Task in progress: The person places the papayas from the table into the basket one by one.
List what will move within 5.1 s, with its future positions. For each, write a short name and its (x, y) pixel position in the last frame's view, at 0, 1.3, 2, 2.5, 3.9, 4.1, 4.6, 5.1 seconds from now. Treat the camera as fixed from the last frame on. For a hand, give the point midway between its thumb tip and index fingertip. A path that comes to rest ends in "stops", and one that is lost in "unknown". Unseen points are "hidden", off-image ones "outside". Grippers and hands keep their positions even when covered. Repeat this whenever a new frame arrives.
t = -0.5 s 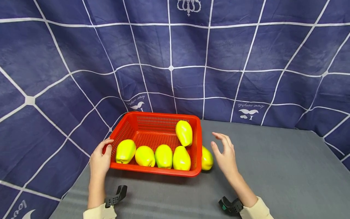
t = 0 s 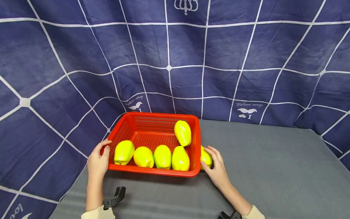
yellow-green papaya: (205, 158) (220, 147) (209, 132) (177, 131) (164, 136) (161, 137) (158, 138) (158, 138)
right hand: (202, 157) (222, 149) (212, 135) (178, 134) (159, 138) (162, 140) (163, 141) (176, 135)

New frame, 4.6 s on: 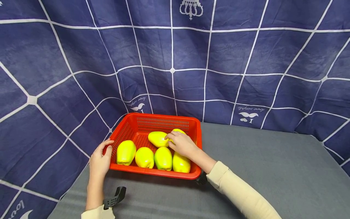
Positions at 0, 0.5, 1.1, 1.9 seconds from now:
right hand: (165, 142) (178, 137) (219, 136) (267, 152)

